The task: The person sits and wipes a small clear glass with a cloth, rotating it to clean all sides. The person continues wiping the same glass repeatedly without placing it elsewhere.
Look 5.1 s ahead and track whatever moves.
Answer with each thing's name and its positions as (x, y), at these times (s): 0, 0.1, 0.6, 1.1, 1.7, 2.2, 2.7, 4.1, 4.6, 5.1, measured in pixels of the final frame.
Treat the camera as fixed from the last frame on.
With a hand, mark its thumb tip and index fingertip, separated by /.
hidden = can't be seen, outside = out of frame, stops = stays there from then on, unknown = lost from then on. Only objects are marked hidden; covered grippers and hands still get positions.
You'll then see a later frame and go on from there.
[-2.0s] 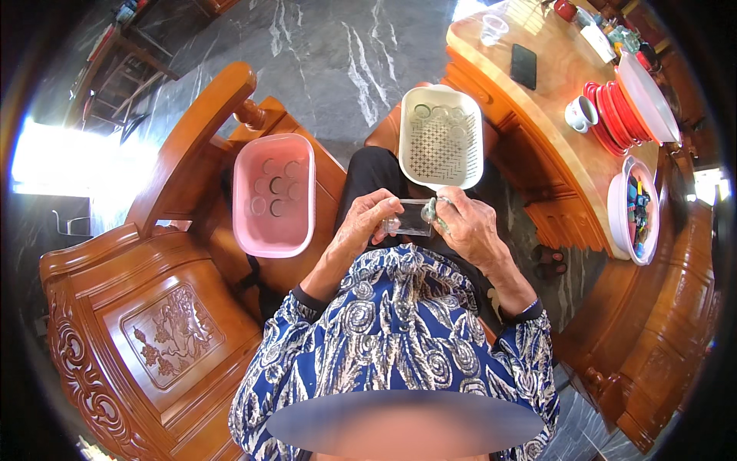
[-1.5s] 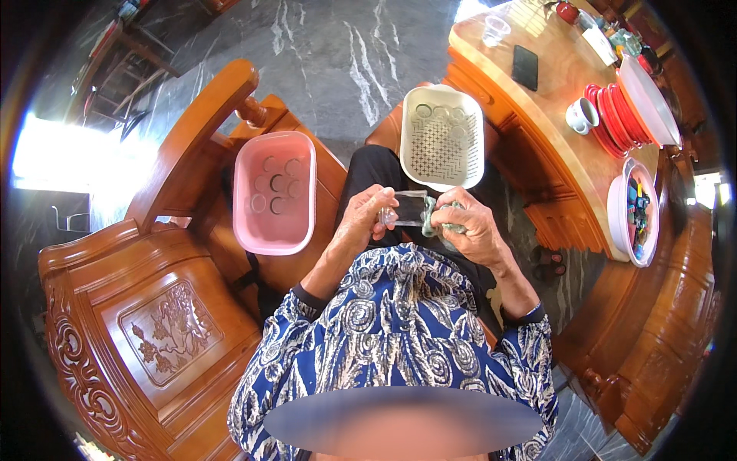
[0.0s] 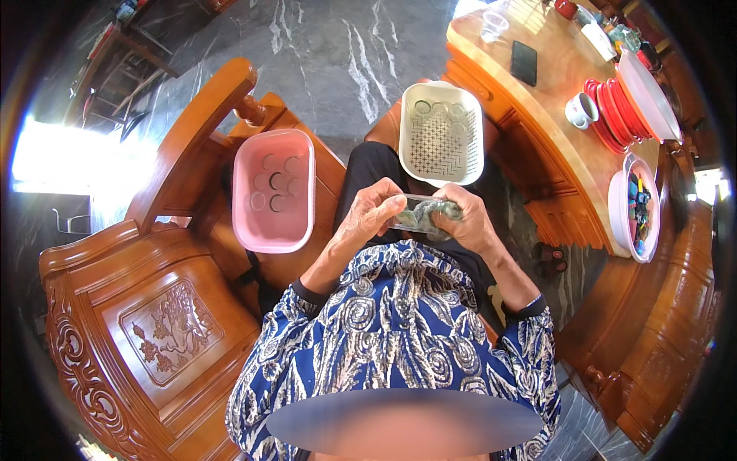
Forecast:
small clear glass: (415, 213) (415, 218) (427, 218) (429, 216) (431, 216) (437, 213) (429, 218) (430, 216) stops
gray-green cloth: (433, 212) (431, 216) (435, 216) (429, 234) (440, 213) (437, 232) (437, 218) (438, 215) (435, 217) (436, 232)
left hand: (404, 197)/(401, 204) (410, 203)/(404, 210) (420, 221)/(414, 202) (422, 235)/(424, 193) (423, 226)/(420, 207) (423, 238)/(429, 188) (423, 219)/(411, 208) (416, 214)/(414, 204) (419, 229)/(421, 198) (423, 225)/(420, 189)
right hand: (430, 224)/(434, 201) (430, 220)/(437, 197) (425, 212)/(430, 195) (425, 216)/(424, 214) (441, 214)/(443, 200) (431, 213)/(428, 213) (429, 219)/(434, 209) (441, 213)/(443, 200) (434, 212)/(437, 202) (430, 211)/(420, 222)

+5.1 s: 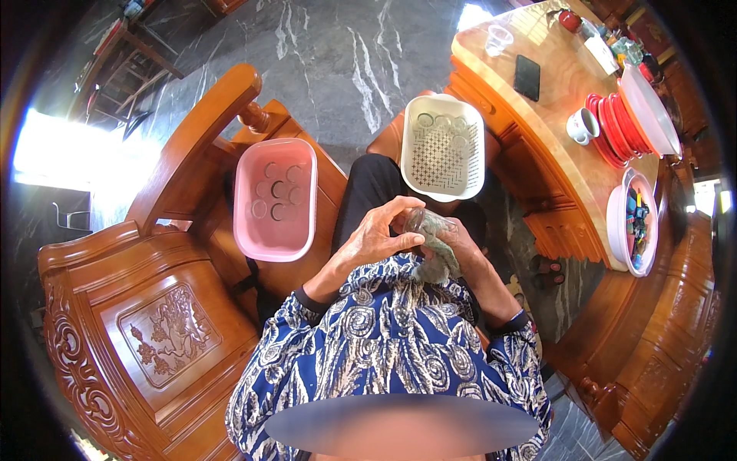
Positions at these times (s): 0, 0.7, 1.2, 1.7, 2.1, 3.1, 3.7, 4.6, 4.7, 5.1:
small clear glass: (431, 226) (414, 233) (420, 221) (418, 235) (417, 240) (417, 234) (419, 232) (419, 233) (416, 236) (422, 226)
gray-green cloth: (436, 247) (423, 230) (424, 238) (426, 234) (422, 236) (415, 250) (423, 235) stops
left hand: (424, 240)/(422, 205) (409, 221)/(397, 227) (413, 238)/(415, 200) (409, 218)/(399, 211) (410, 222)/(406, 229) (410, 227)/(401, 215) (410, 211)/(405, 219) (405, 204)/(406, 221) (409, 207)/(404, 226) (409, 210)/(407, 208)
right hand: (431, 226)/(420, 236) (421, 228)/(422, 209) (416, 225)/(411, 226) (425, 236)/(426, 224) (424, 236)/(423, 223) (412, 237)/(413, 232) (423, 226)/(424, 214) (428, 230)/(427, 217) (428, 231)/(424, 220) (420, 224)/(425, 214)

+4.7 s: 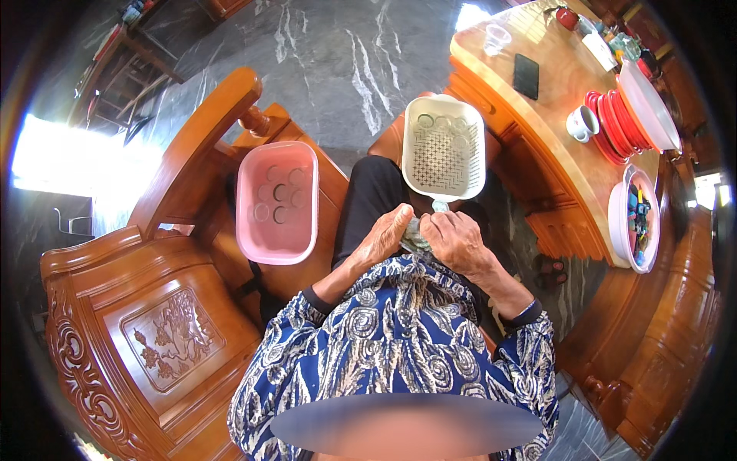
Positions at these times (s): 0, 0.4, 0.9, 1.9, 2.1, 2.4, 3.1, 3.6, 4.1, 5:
small clear glass: (418, 236) (424, 227) (426, 225) (424, 228) (418, 223) (409, 219) (424, 227) (429, 222) (424, 237) (419, 233)
left hand: (410, 207)/(407, 227) (411, 210)/(409, 209) (422, 229)/(409, 203) (415, 225)/(412, 208) (404, 212)/(404, 200) (390, 197)/(396, 196) (417, 221)/(414, 208) (419, 227)/(415, 199) (409, 213)/(415, 223) (404, 200)/(414, 215)
right hand: (430, 232)/(426, 221) (422, 224)/(427, 215) (419, 228)/(416, 228) (418, 228)/(411, 233) (413, 225)/(407, 232) (419, 231)/(414, 224) (423, 225)/(425, 212) (423, 226)/(423, 226) (430, 228)/(433, 217) (432, 225)/(433, 217)

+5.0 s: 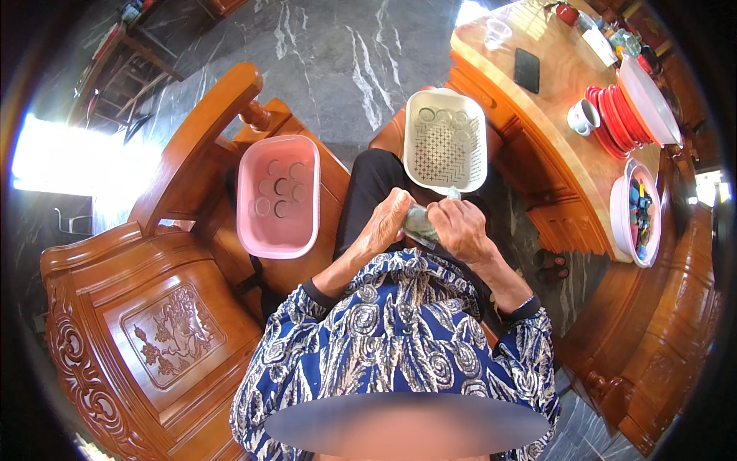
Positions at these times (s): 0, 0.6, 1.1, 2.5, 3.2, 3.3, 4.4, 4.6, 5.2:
gray-green cloth: (424, 224) (427, 231) (426, 221) (432, 223) (431, 243) (432, 244) (425, 228) (431, 239) (428, 225)
left hand: (405, 191)/(415, 207) (422, 220)/(415, 200) (413, 203)/(410, 201) (416, 198)/(422, 222) (432, 235)/(418, 202) (432, 235)/(419, 202) (424, 212)/(413, 198) (431, 226)/(423, 195) (416, 197)/(423, 218)
right hand: (433, 217)/(434, 209) (422, 217)/(415, 213) (428, 218)/(433, 210) (440, 216)/(439, 209) (420, 219)/(414, 221) (420, 220)/(413, 222) (422, 209)/(422, 204) (420, 214)/(413, 213) (436, 222)/(434, 213)

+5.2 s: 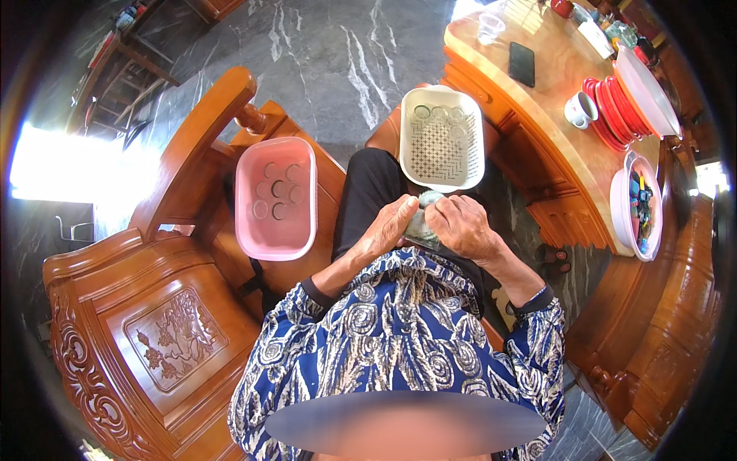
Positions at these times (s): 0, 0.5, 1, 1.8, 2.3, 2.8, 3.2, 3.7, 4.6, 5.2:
small clear glass: (421, 227) (424, 217) (423, 220) (426, 215) (422, 226) (429, 217) (429, 223) (426, 213) (423, 202) (424, 211)
gray-green cloth: (425, 222) (429, 242) (426, 220) (431, 237) (426, 218) (433, 237) (434, 223) (444, 240) (464, 209) (439, 250)
left hand: (412, 195)/(420, 216) (428, 223)/(414, 197) (413, 194)/(414, 208) (428, 220)/(418, 194) (414, 196)/(424, 218) (428, 224)/(418, 197) (421, 202)/(421, 211) (426, 229)/(427, 194) (410, 196)/(419, 196) (414, 197)/(423, 191)
right hand: (433, 220)/(430, 210) (420, 216)/(407, 221) (430, 214)/(431, 203) (417, 214)/(413, 214) (434, 217)/(433, 208) (421, 216)/(424, 216) (437, 218)/(437, 205) (431, 214)/(422, 210) (468, 201)/(468, 186) (432, 252)/(420, 209)

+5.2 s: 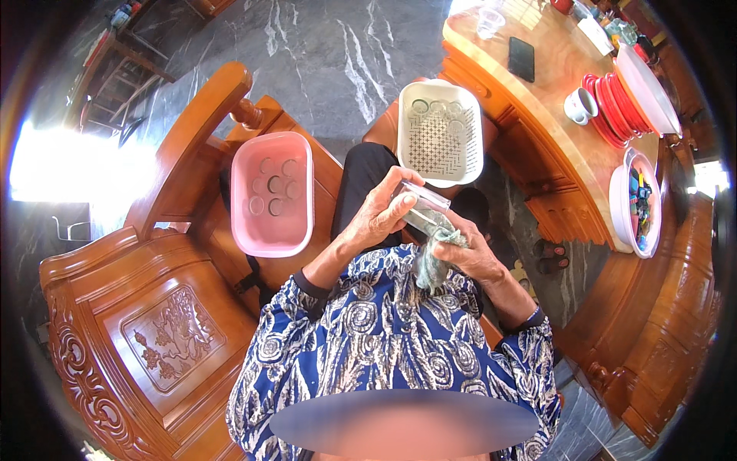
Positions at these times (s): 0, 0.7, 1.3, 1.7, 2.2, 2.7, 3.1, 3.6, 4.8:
gray-green cloth: (438, 247) (436, 230) (441, 235) (430, 234) (446, 239) (439, 237) (435, 236) (443, 237) (443, 235)
left hand: (413, 194)/(421, 186) (424, 217)/(424, 176) (420, 229)/(426, 184) (413, 195)/(419, 210) (421, 224)/(424, 182) (418, 222)/(422, 190) (415, 204)/(423, 197) (418, 221)/(421, 176) (420, 227)/(421, 181)
right hand: (430, 249)/(418, 205) (434, 216)/(425, 198) (433, 252)/(422, 207) (420, 244)/(414, 210) (455, 213)/(431, 202) (430, 252)/(419, 211) (425, 245)/(418, 211) (451, 223)/(427, 205) (451, 212)/(426, 200)

